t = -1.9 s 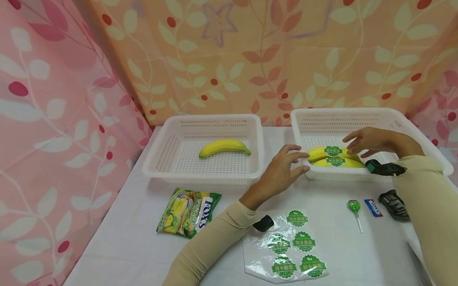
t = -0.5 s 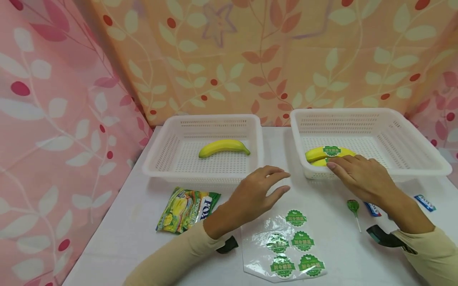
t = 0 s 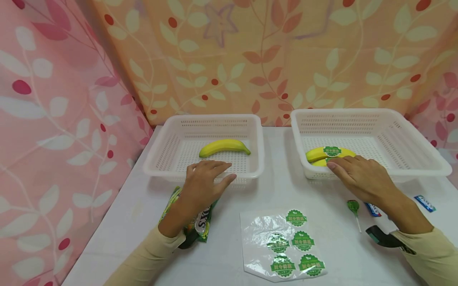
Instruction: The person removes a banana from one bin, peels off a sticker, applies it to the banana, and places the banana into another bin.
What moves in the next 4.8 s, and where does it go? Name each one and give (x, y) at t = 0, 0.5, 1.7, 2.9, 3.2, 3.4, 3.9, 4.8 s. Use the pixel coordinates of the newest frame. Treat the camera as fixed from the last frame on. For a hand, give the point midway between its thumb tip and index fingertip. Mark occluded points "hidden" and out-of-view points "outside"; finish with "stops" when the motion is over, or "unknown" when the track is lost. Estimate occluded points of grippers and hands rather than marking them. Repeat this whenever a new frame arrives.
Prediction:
yellow banana: (225, 146) (225, 146) (225, 146) (217, 143) (218, 133) (228, 133) (260, 155) (278, 191)
left hand: (233, 172) (232, 175) (225, 175) (224, 176) (224, 177) (224, 177) (225, 177) (230, 176)
right hand: (330, 165) (327, 160) (227, 137) (229, 147) (231, 138) (241, 138) (274, 161) (289, 194)

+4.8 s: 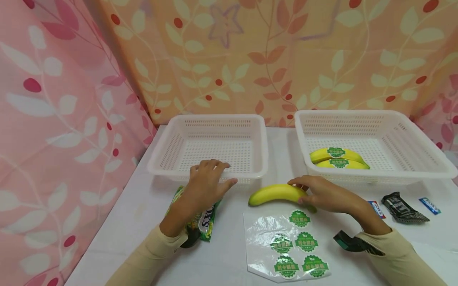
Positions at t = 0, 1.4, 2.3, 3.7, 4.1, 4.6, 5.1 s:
round green sticker: (300, 218) (300, 218) (295, 208) (301, 200) (295, 200) (281, 194) (283, 190)
glossy sticker backing sheet: (285, 245) (285, 245) (278, 234) (284, 241) stops
left hand: (233, 176) (284, 223) (280, 211) (286, 216) (288, 207) (275, 199) (277, 194)
right hand: (292, 195) (292, 193) (291, 214) (307, 203) (298, 204) (288, 200) (290, 193)

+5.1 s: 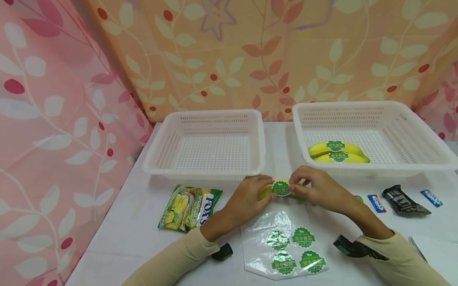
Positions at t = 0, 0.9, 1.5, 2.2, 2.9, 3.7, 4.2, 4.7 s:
yellow banana: (281, 189) (281, 192) (281, 192) (276, 195) (276, 196) (277, 196) (288, 200) (286, 199)
round green sticker: (281, 188) (280, 189) (280, 190) (275, 194) (274, 196) (275, 196) (280, 196) (285, 197)
left hand: (275, 191) (271, 190) (271, 195) (273, 196) (272, 198) (270, 198) (300, 182) (313, 160)
right hand: (289, 190) (287, 188) (281, 188) (275, 197) (276, 199) (281, 199) (292, 205) (297, 203)

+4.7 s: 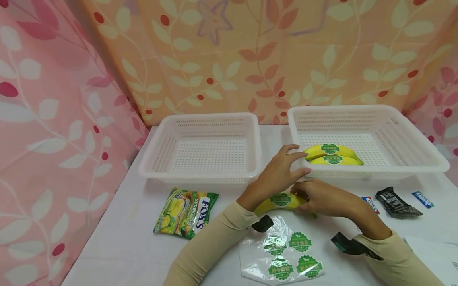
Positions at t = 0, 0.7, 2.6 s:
yellow banana: (283, 201) (356, 164) (329, 141)
round green sticker: (281, 199) (357, 162) (328, 140)
right hand: (293, 205) (374, 169) (341, 139)

